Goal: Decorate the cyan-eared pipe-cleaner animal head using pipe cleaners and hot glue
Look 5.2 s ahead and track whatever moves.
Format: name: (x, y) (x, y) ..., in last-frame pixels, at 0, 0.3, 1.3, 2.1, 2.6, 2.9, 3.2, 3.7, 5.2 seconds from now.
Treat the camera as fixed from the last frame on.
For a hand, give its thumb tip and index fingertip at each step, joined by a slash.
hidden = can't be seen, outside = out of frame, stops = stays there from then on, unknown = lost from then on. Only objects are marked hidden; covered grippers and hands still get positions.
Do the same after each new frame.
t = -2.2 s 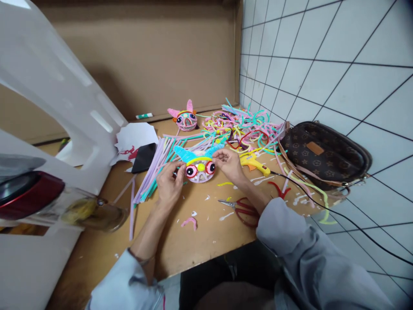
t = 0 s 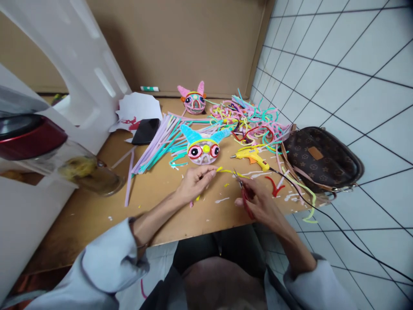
short yellow pipe cleaner: (205, 185) (208, 188) (215, 171) (203, 138) (204, 140) stops
red-handled scissors: (245, 195) (232, 192) (233, 196) stops
left hand: (216, 173)/(219, 172) (220, 177)/(222, 178) (214, 175)/(214, 170) (189, 140)/(190, 141) (188, 145)/(190, 145) (188, 145)/(190, 146) (190, 147)/(192, 148) (189, 147)/(191, 149) (187, 149)/(192, 149)
right hand: (237, 198)/(234, 180) (220, 193)/(223, 187) (231, 179)/(220, 175) (220, 137)/(214, 143) (218, 140)/(213, 145) (217, 141)/(213, 145) (219, 143)/(214, 146) stops

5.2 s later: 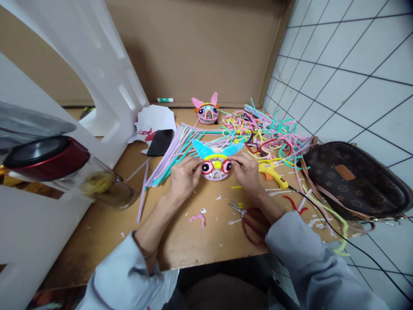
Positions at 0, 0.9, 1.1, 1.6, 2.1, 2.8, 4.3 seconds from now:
left hand: (201, 165)/(206, 164) (199, 165)/(205, 160) (199, 164)/(201, 152) (203, 162)/(201, 155) (201, 161)/(202, 163) (201, 163)/(203, 165) (202, 169)/(202, 169)
right hand: (233, 161)/(225, 160) (235, 163)/(224, 164) (235, 163)/(225, 164) (235, 164)/(225, 164) (234, 163)/(226, 164) (234, 162)/(227, 164) (224, 163)/(233, 170)

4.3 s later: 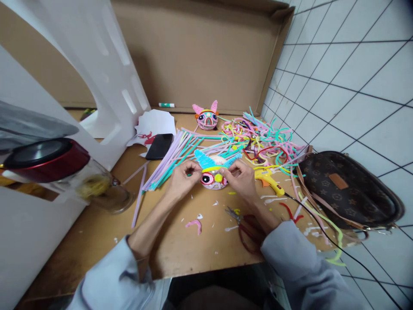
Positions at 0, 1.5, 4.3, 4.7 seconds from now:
left hand: (200, 174)/(200, 174) (211, 167)/(203, 164) (211, 170)/(188, 151) unknown
right hand: (222, 168)/(231, 176) (229, 169)/(228, 170) (223, 174)/(211, 171) (223, 173)/(212, 170)

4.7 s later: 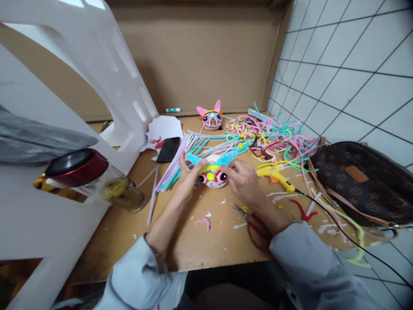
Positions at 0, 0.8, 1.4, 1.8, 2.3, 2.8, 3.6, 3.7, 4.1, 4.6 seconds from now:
yellow hot glue gun: (274, 174) (274, 174) (274, 174) (274, 174) (274, 174) (274, 174) (267, 168) (263, 162) (249, 159) (247, 159)
right hand: (228, 171)/(217, 169) (228, 172)/(216, 170) (232, 171)/(223, 171) (228, 173)/(219, 173) (228, 174)/(220, 174) (237, 167)/(237, 174) (266, 179)/(272, 175) (258, 172)/(267, 169) (249, 167)/(253, 158) (250, 167)/(252, 161)

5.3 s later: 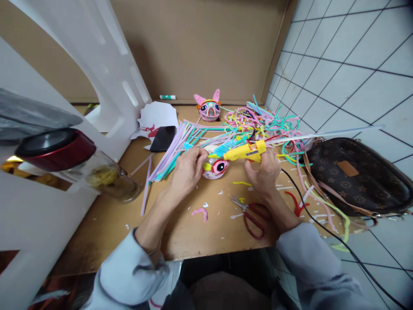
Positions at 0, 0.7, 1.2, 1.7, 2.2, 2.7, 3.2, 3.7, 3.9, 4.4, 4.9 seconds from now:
short yellow pipe cleaner: (212, 156) (212, 157) (212, 156) (212, 156) (212, 156) (212, 156) (211, 156) (209, 155) (203, 155) (202, 152) (206, 157)
yellow hot glue gun: (247, 151) (247, 151) (246, 151) (246, 151) (247, 152) (263, 148) (262, 166) (269, 175) stops
left hand: (204, 156)/(204, 162) (204, 156)/(204, 163) (204, 156)/(204, 162) (204, 155)/(204, 162) (204, 156)/(204, 163) (204, 155)/(204, 162) (203, 154)/(204, 159) (202, 155)/(202, 160) (199, 152)/(199, 156) (189, 156)/(190, 159) (193, 159)/(192, 166)
right hand: (249, 159)/(251, 152) (250, 159)/(251, 157) (251, 160)/(252, 158) (251, 159)/(252, 158) (252, 159)/(252, 159) (257, 158)/(264, 157) (262, 172)/(269, 169) (214, 152)/(207, 153) (209, 153)/(207, 158) (218, 151)/(215, 157) (222, 154)/(220, 159)

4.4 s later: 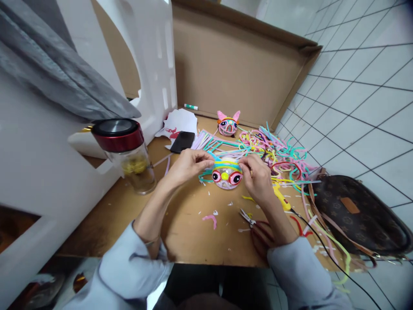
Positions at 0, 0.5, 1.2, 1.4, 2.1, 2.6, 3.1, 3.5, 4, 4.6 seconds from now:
short yellow pipe cleaner: (226, 163) (228, 167) (224, 167) (225, 167) (232, 166) (233, 167) (234, 170) stops
left hand: (215, 163)/(213, 166) (218, 167)/(213, 173) (213, 168)/(209, 173) (214, 169)/(210, 173) (222, 172)/(217, 174) (222, 172)/(218, 174) stops
right hand: (242, 164)/(237, 169) (242, 168)/(239, 172) (239, 166)/(235, 171) (240, 168)/(237, 172) (244, 167)/(244, 170) (245, 169)/(244, 173) (245, 170)/(245, 174) (244, 172)/(245, 173) stops

